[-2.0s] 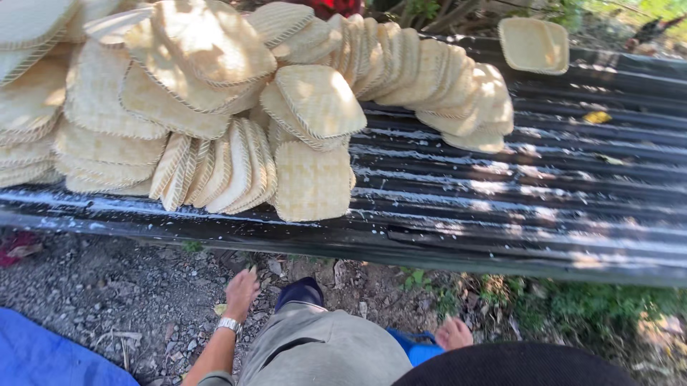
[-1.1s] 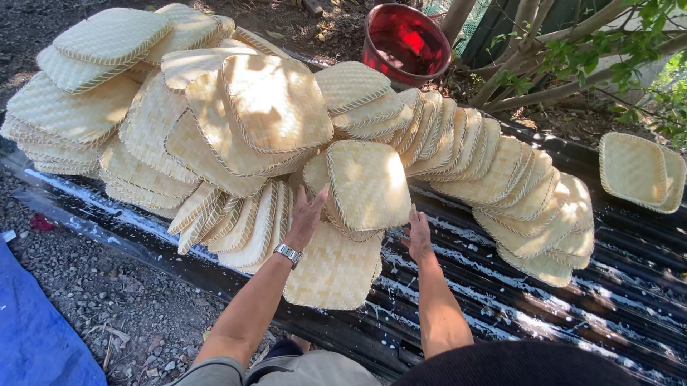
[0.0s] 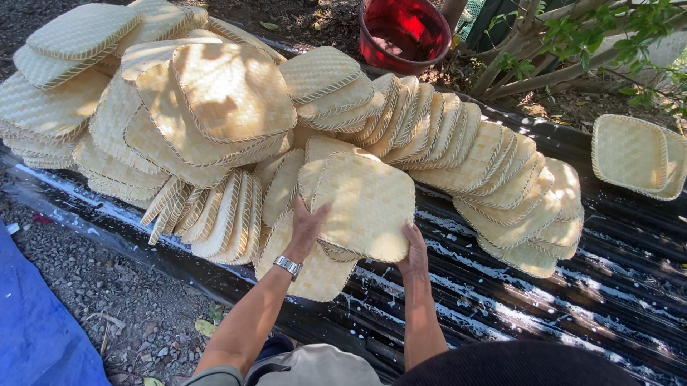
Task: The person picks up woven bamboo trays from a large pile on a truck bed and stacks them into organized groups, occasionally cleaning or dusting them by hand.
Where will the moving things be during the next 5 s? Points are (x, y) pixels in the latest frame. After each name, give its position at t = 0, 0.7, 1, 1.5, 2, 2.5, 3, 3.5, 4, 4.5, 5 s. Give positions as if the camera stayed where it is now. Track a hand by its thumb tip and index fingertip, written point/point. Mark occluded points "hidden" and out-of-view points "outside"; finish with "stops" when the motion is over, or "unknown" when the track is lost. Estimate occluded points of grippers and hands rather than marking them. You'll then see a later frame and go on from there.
small stack of woven bamboo trays: (361, 206) (499, 299) (531, 314) (543, 319) (536, 315) (503, 303) (488, 310) (498, 320) (587, 373) (581, 351) (581, 351)
pair of woven bamboo trays: (338, 247) (338, 247) (338, 247) (338, 247) (338, 247) (338, 247) (338, 247) (338, 247) (338, 247) (338, 247) (371, 191)
single woven bamboo tray: (311, 268) (311, 268) (311, 268) (311, 268) (311, 268) (311, 268) (311, 268) (311, 268) (311, 268) (311, 268) (335, 250)
left hand: (331, 206)/(306, 187) (485, 289)/(461, 244) (513, 306)/(503, 265) (523, 317)/(525, 300) (506, 316)/(509, 296) (483, 321)/(480, 296) (418, 283)/(400, 269) (448, 305)/(448, 281) (438, 299)/(427, 285) (331, 252)/(320, 239) (328, 229)/(317, 208)
right hand: (404, 226)/(399, 213) (498, 336)/(494, 335) (552, 331)/(542, 314) (552, 308)/(544, 306) (532, 308)/(534, 306) (520, 323)/(531, 307) (525, 346)/(529, 332) (510, 346)/(519, 338) outside (551, 318)/(561, 329) (393, 208)/(387, 215)

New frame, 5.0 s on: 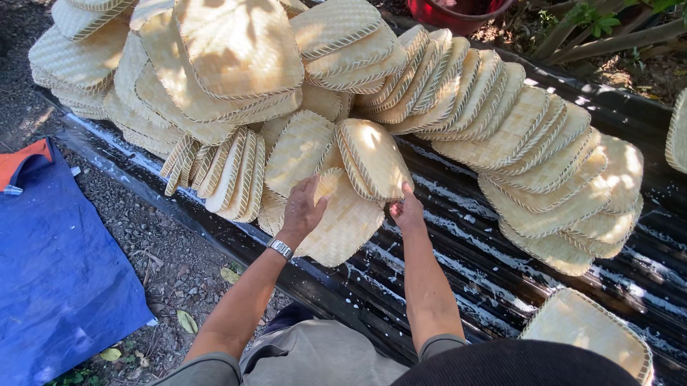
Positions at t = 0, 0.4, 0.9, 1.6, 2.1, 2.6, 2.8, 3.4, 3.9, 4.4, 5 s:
small stack of woven bamboo trays: (588, 335) (588, 335) (588, 335) (588, 335) (588, 335) (588, 335) (588, 335) (588, 335) (588, 335) (589, 350) (609, 371)
pair of woven bamboo trays: (374, 160) (370, 152) (582, 280) (636, 356) outside outside outside hidden hidden hidden hidden
single woven bamboo tray: (338, 219) (336, 218) (337, 225) (432, 229) (553, 298) (650, 351) (625, 353) (591, 343) (591, 343) (585, 350) (591, 361)
left hand: (327, 198)/(317, 174) (325, 205)/(309, 176) (336, 215)/(326, 201) (406, 217)/(404, 202) (538, 267)/(533, 257) (677, 363)/(670, 342) (559, 324)/(550, 308) (385, 259)/(382, 256) (428, 243)/(421, 239) (560, 300)/(544, 292) (564, 332)/(550, 305)
right hand: (404, 180)/(398, 187) (410, 175)/(407, 170) (560, 324)/(598, 315) (542, 358)/(545, 340) (562, 361)/(595, 363) outside outside outside outside outside/(624, 374) outside/(645, 381)

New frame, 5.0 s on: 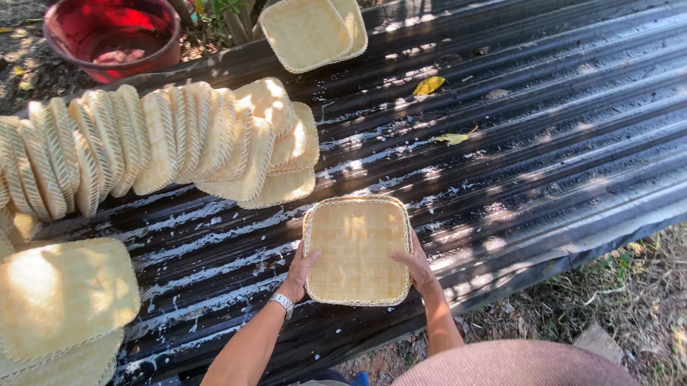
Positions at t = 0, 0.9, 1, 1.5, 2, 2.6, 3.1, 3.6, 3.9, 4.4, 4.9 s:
small stack of woven bamboo trays: (356, 251) (516, 152) (507, 155) (462, 199) stops
pair of shallow woven bamboo trays: (312, 32) (312, 32) (312, 32) (312, 32) (312, 32) (312, 32) (312, 32) (311, 49) (319, 75) (321, 199) (278, 260)
left hand: (320, 251)/(314, 236) (319, 265)/(324, 257) (293, 275)/(301, 267) (238, 311)/(246, 300) (265, 280)/(237, 259) (296, 274)/(248, 250) (264, 283)/(247, 263) (251, 273)/(243, 255) (279, 280)/(251, 263) (278, 267)/(252, 249) (240, 269)/(225, 240)
right hand: (394, 256)/(402, 227) (527, 156)/(546, 124) (480, 172)/(487, 134) (417, 224)/(409, 198) (386, 215)/(388, 190) (334, 100)/(336, 106) (325, 74)/(340, 88) (323, 74)/(325, 72) (344, 83)/(339, 82) (363, 207)/(357, 199) (316, 263)/(325, 236)

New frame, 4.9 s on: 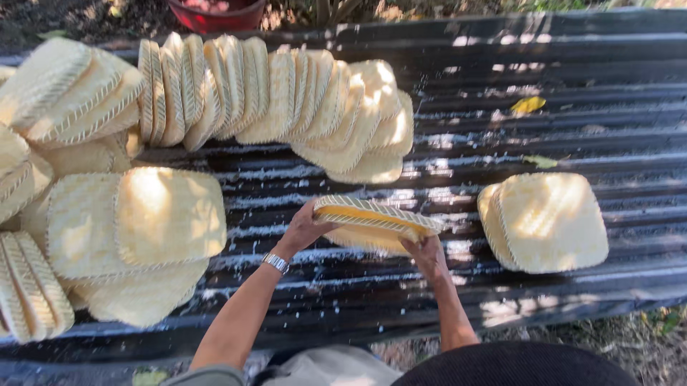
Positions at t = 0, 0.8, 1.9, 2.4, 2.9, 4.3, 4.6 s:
pair of shallow woven bamboo trays: (377, 223) (403, 239) (529, 208) (541, 209) stops
thick bunch of woven bamboo trays: (360, 118) (360, 118) (360, 118) (360, 118) (360, 118) (327, 104) (326, 96)
left hand: (338, 223)/(325, 193) (358, 250)/(366, 235) (324, 276)/(321, 250) (320, 279)/(303, 252) (289, 289)/(267, 268) (293, 165)/(276, 156) (298, 152)/(280, 142)
right hand: (406, 236)/(418, 214) (437, 242)/(415, 228) (560, 240)/(564, 241) (439, 211)/(448, 207) (387, 181)/(394, 177) (383, 108)/(377, 112) (384, 109)/(379, 107)

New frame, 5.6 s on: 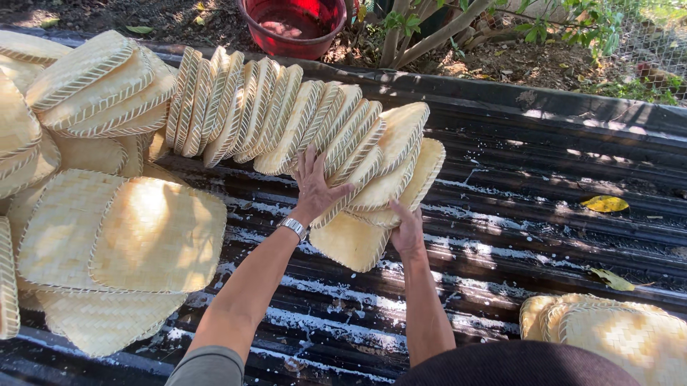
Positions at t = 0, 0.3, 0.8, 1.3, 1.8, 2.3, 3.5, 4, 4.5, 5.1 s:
thick bunch of woven bamboo trays: (376, 172) (397, 201) (436, 303) (396, 317) (403, 309) (428, 323) (376, 303) (371, 290) (370, 258) (372, 236)
left hand: (356, 189)/(322, 150) (369, 232)/(341, 182) (406, 333)/(381, 266) (346, 281)/(342, 254) (324, 282)/(308, 262) (403, 313)/(397, 288) (314, 299)/(318, 289) (307, 288)/(318, 273) (320, 261)/(325, 254) (318, 258)/(325, 240)
right hand: (393, 200)/(393, 182) (409, 250)/(411, 227) (431, 346)/(443, 309) (404, 340)/(425, 315) (471, 347)/(502, 337) (509, 343)/(511, 347) (408, 305)/(434, 286) (416, 292)/(442, 265) (411, 258)/(426, 244) (424, 230)/(438, 204)

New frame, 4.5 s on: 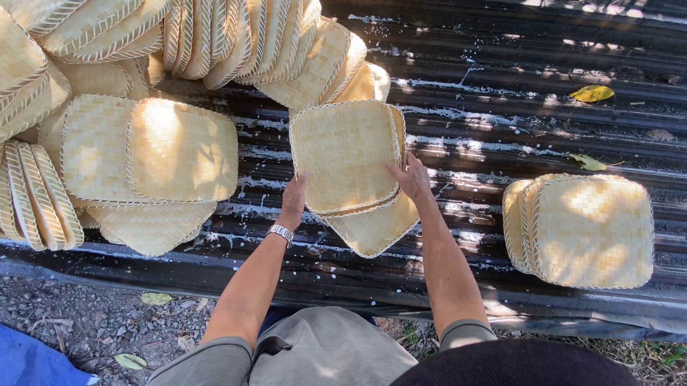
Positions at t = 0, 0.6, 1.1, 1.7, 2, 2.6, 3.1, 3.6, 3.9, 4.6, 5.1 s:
thick bunch of woven bamboo trays: (348, 163) (341, 131) (355, 199) (346, 212) (337, 169) (340, 193) (397, 219) (419, 216) (408, 216) (471, 230) (533, 243)
left hand: (304, 174)/(309, 170) (300, 164)/(305, 151) (331, 235)/(328, 227) (313, 242)/(319, 232) (294, 178)/(301, 173) (280, 173)/(314, 173) (362, 197)/(362, 179) (384, 201)/(391, 179) (365, 190)/(385, 191) (463, 224)/(452, 200) (513, 268)/(511, 209)
right hand: (388, 165)/(402, 152) (391, 127)/(405, 106) (392, 183)/(403, 163) (391, 212)/(394, 202) (377, 177)/(390, 170) (401, 174)/(386, 170) (450, 212)/(433, 202) (470, 219)/(451, 206) (462, 217)/(443, 204) (484, 257)/(491, 217) (603, 270)/(611, 256)

